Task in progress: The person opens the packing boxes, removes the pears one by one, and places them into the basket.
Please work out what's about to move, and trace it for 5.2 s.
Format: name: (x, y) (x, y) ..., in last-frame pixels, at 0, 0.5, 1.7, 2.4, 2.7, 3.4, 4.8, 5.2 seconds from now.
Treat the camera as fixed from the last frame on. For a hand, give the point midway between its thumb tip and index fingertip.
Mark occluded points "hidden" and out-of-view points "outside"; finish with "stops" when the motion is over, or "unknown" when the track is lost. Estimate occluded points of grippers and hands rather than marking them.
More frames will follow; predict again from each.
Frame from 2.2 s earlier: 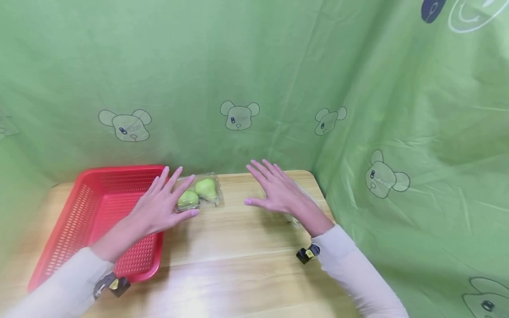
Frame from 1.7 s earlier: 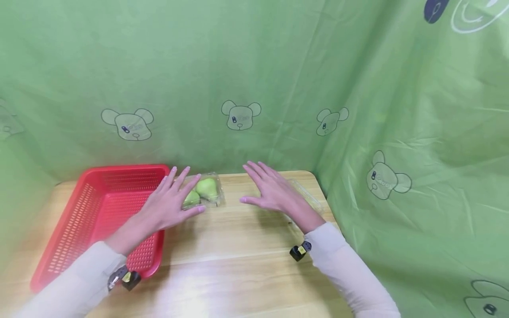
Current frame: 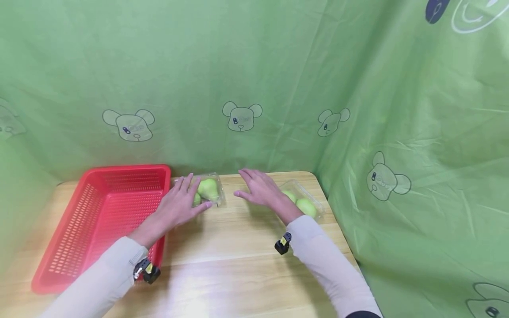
clear plastic box with two green pears: (200, 192) (200, 192) (200, 192) (199, 191) (198, 192) (201, 193) (211, 195) (213, 197)
left hand: (219, 189) (217, 188) (201, 188) (191, 194) (194, 196) (199, 198) (203, 197) (206, 199)
right hand: (250, 181) (248, 179) (241, 183) (235, 187) (234, 187) (237, 188) (247, 192) (250, 193)

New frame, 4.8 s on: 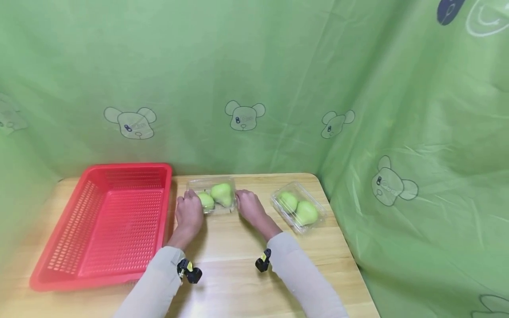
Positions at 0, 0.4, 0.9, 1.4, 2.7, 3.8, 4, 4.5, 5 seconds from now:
clear plastic box with two green pears: (212, 195) (213, 197) (217, 200) (220, 202) (222, 206) stops
left hand: (204, 197) (207, 199) (208, 202) (211, 202) (212, 208) (210, 212) (209, 212) (211, 215) (215, 219)
right hand: (248, 193) (251, 194) (253, 196) (257, 199) (261, 204) (263, 206) stops

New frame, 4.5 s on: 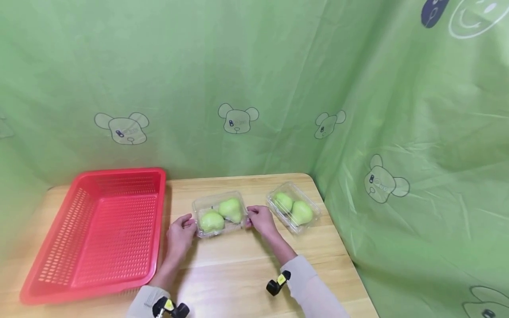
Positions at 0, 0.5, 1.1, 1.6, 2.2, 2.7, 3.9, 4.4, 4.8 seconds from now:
left hand: (207, 218) (212, 222) (216, 228) (219, 229) stops
right hand: (260, 210) (262, 208) (260, 210) (253, 213) (248, 216) (245, 218) (238, 222) stops

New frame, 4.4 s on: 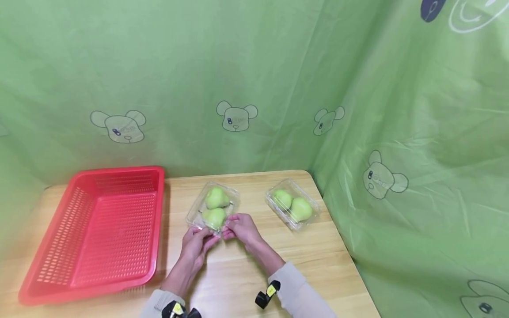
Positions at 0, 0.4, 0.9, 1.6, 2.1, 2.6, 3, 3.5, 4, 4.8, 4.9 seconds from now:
right hand: (239, 221) (238, 221) (240, 223) (249, 212) (253, 206) (256, 202) (256, 204) (255, 205) (254, 209) (249, 216) (248, 217)

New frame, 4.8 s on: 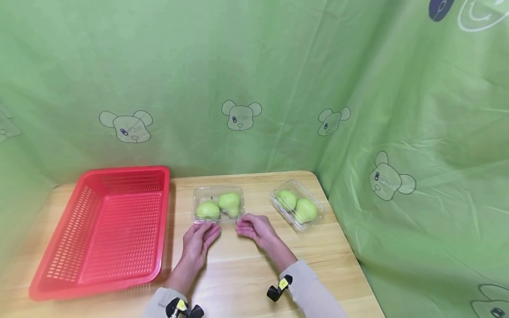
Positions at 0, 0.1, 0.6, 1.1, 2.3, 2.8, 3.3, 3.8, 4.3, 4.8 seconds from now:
right hand: (253, 216) (252, 218) (246, 222) (243, 224) (251, 220) (256, 213) (255, 213) (252, 216) (250, 219) (249, 221)

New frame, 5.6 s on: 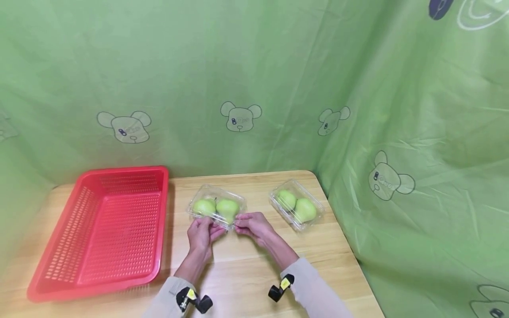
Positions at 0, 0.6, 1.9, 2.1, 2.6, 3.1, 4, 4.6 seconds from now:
left hand: (224, 219) (225, 220) (223, 221) (221, 220) (219, 219) (217, 218) (219, 222) (213, 218)
right hand: (248, 220) (248, 225) (249, 220) (249, 221) (250, 219) (251, 219) (256, 210) (256, 209)

